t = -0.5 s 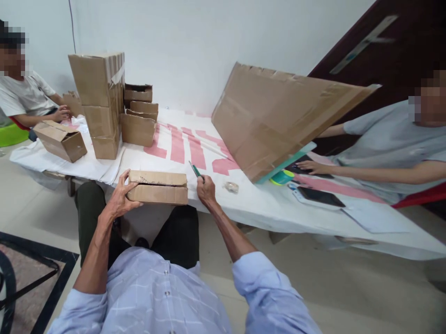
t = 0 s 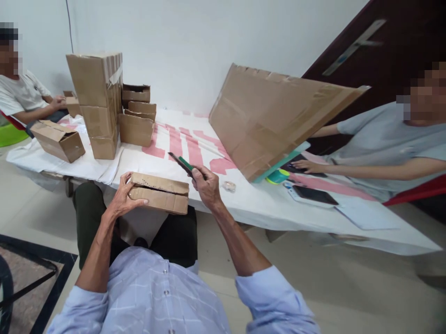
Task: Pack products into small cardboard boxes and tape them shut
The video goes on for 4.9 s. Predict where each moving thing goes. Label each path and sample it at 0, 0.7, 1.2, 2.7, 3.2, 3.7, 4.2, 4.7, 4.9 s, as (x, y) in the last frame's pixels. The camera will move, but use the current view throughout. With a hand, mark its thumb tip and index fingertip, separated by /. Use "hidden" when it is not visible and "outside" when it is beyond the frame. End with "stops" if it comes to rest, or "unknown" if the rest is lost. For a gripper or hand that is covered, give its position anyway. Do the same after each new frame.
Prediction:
small cardboard box: (159, 193) (154, 186) (156, 186) (150, 177) (152, 176) (153, 177) stops
green utility knife: (185, 165) (161, 171) (172, 173) (206, 173) (206, 181) (206, 189) stops
left hand: (148, 202)/(143, 183) (146, 187)/(138, 171) (148, 187)/(141, 173) (142, 186)/(129, 159) (147, 184)/(132, 157) (131, 178)/(132, 162) (138, 182)/(134, 163) (144, 176)/(143, 172) (143, 177)/(143, 172)
right hand: (193, 169)/(185, 171) (165, 172)/(162, 174) (173, 173)/(178, 176) (205, 176)/(203, 173) (166, 177)/(164, 170) (168, 185)/(167, 186) (175, 184)/(169, 184) (173, 170)/(169, 164) (173, 169)/(168, 165)

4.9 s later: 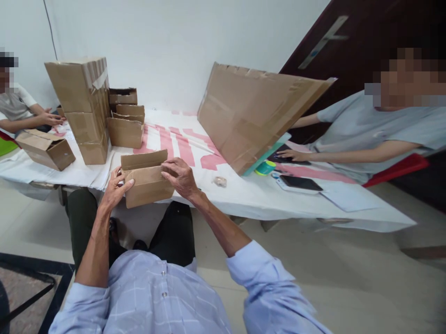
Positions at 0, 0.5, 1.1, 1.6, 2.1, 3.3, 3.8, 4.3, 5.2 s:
right hand: (162, 171)/(158, 167) (162, 172)/(157, 169) (162, 170)/(158, 174) (161, 172)/(161, 171) (165, 168)/(166, 174) (168, 168)/(170, 173) (168, 173)/(163, 173) (168, 168)/(167, 173) (183, 182)/(183, 186)

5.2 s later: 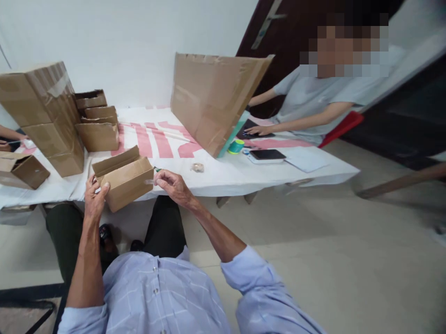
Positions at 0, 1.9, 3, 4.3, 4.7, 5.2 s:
small cardboard box: (124, 179) (111, 174) (115, 181) stops
crumpled ball of clear tape: (198, 167) (198, 164) (168, 175) (127, 226) (126, 227) (129, 224)
left hand: (109, 183)/(107, 182) (97, 181)/(93, 179) (100, 185)/(83, 175) (126, 239)/(126, 217) (122, 240)/(128, 219) (127, 234)/(130, 218)
right hand: (155, 181)/(157, 185) (196, 163)/(203, 164) (166, 179)/(175, 178) (131, 226)/(141, 223) stops

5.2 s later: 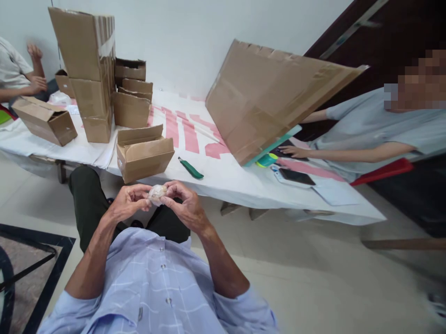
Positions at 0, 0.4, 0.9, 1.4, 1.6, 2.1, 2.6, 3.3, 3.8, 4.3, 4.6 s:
crumpled ball of clear tape: (157, 195) (157, 196) (158, 198) (157, 198) (156, 198) (159, 195) (151, 187) (154, 187) (159, 189) (158, 187) (158, 186)
left hand: (154, 204)/(155, 192) (160, 207)/(162, 195) (159, 209)/(161, 196) (163, 205)/(157, 201) (160, 204)/(155, 200) (162, 202)/(164, 185) (157, 188)/(153, 179) (160, 190)/(151, 181) (160, 189)/(158, 187) (160, 189)/(154, 187) (164, 191)/(152, 187)
right hand: (160, 198)/(169, 200) (161, 200)/(166, 201) (162, 190)/(165, 197) (159, 190)/(160, 198) (157, 190)/(160, 197) (162, 189)/(164, 191) (160, 191)/(153, 189) (161, 188)/(156, 189) (166, 192)/(166, 193) (167, 188)/(165, 197) (164, 189)/(161, 193)

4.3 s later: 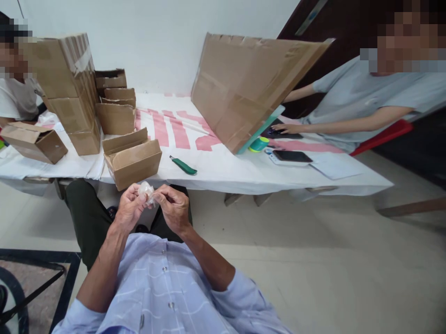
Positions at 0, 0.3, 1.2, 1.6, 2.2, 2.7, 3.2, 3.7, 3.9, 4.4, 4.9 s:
crumpled ball of clear tape: (146, 194) (146, 192) (144, 197) (150, 195) (156, 199) (158, 196) (160, 193) (221, 158) (221, 164) (220, 165) (219, 167)
left hand: (147, 196)/(144, 194) (150, 197)/(142, 194) (149, 204)/(146, 187) (152, 196)/(153, 184) (160, 193)/(163, 184) (149, 186)/(156, 183) (160, 196)/(161, 180) (141, 190)/(139, 176) (125, 184)/(122, 175) (118, 171)/(105, 154) (122, 183)/(111, 159)
right hand: (154, 193)/(155, 203) (152, 195)/(151, 199) (148, 195)/(144, 195) (151, 190)/(151, 198) (164, 171)/(141, 173) (159, 178)/(134, 181) (157, 189)/(154, 196) (221, 154)/(219, 158) (223, 161)/(222, 163) (200, 147)/(198, 147) (158, 166)/(158, 160)

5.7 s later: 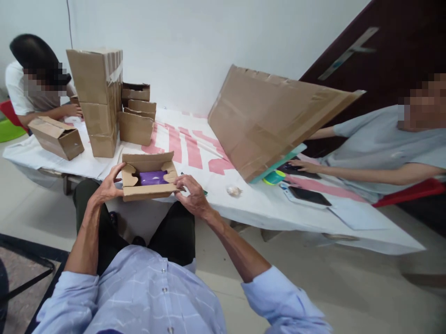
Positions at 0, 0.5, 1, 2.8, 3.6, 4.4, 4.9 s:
small cardboard box: (148, 177) (156, 178) (158, 175) (150, 187) (149, 183) (160, 146) (160, 146)
purple tissue pack: (151, 177) (151, 177) (151, 177) (153, 183) (154, 177) (167, 175) (155, 132)
left hand: (130, 193)/(127, 163) (143, 197)/(131, 163) (150, 198)/(138, 166) (131, 200)/(127, 166) (130, 199)/(124, 167) (141, 183)/(145, 149) (145, 145)/(136, 136)
right hand: (177, 192)/(180, 192) (187, 179)/(193, 180) (191, 180)/(196, 181) (159, 181)/(158, 181) (160, 167)/(158, 172) (169, 154)/(170, 159) (185, 128)/(163, 118)

